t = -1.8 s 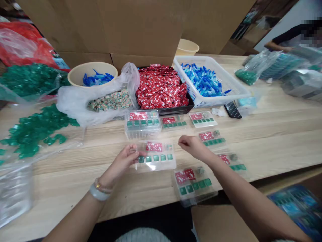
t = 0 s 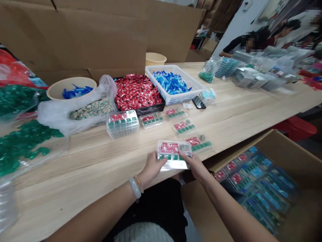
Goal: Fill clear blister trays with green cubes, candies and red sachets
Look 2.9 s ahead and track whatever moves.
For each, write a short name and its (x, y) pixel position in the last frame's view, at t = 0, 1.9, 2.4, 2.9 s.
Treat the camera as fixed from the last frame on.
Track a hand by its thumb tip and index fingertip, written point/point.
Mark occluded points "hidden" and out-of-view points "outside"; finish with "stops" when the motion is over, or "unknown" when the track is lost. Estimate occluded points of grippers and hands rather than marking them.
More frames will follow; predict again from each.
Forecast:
filled blister tray, top of a bunch: (174, 154) (190, 123) (180, 106) (151, 108)
left hand: (168, 156)/(166, 152) (187, 120)/(183, 120) unknown
right hand: (180, 152)/(178, 150) (196, 116)/(192, 120) (184, 100)/(181, 102) (160, 100)/(154, 104)

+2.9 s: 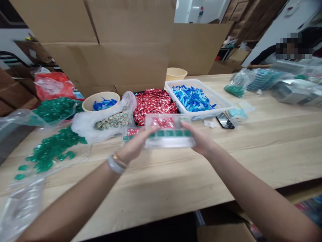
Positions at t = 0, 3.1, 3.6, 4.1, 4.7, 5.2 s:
filled blister tray, top of a bunch: (169, 130) (137, 144) outside outside outside outside
right hand: (180, 124)/(172, 125) (137, 152)/(136, 148) outside unknown

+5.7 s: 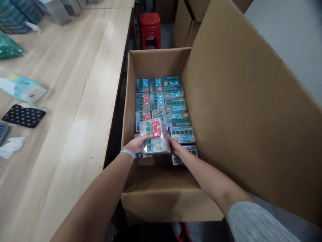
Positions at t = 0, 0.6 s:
left hand: (154, 135)/(155, 133) (149, 129)/(152, 131)
right hand: (167, 135)/(163, 138) (173, 139)/(170, 141)

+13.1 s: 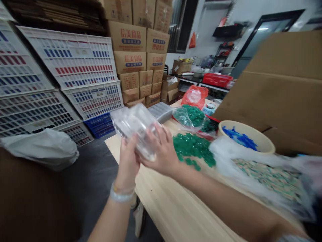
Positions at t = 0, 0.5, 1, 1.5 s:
stack of empty clear blister trays: (137, 130) outside outside hidden
left hand: (135, 133)/(134, 126) outside unknown
right hand: (140, 159)/(146, 129) outside unknown

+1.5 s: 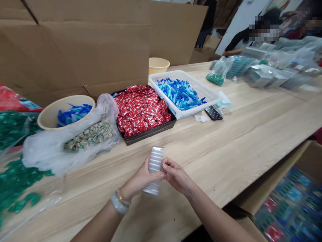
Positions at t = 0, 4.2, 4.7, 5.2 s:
stack of empty clear blister trays: (154, 171) (180, 159) (190, 162) (190, 162)
left hand: (167, 174)/(161, 157) (190, 156)/(177, 147) (205, 164)/(192, 150) unknown
right hand: (165, 165)/(166, 167) (233, 150)/(234, 153) (198, 155)/(195, 156) (226, 170)/(227, 175)

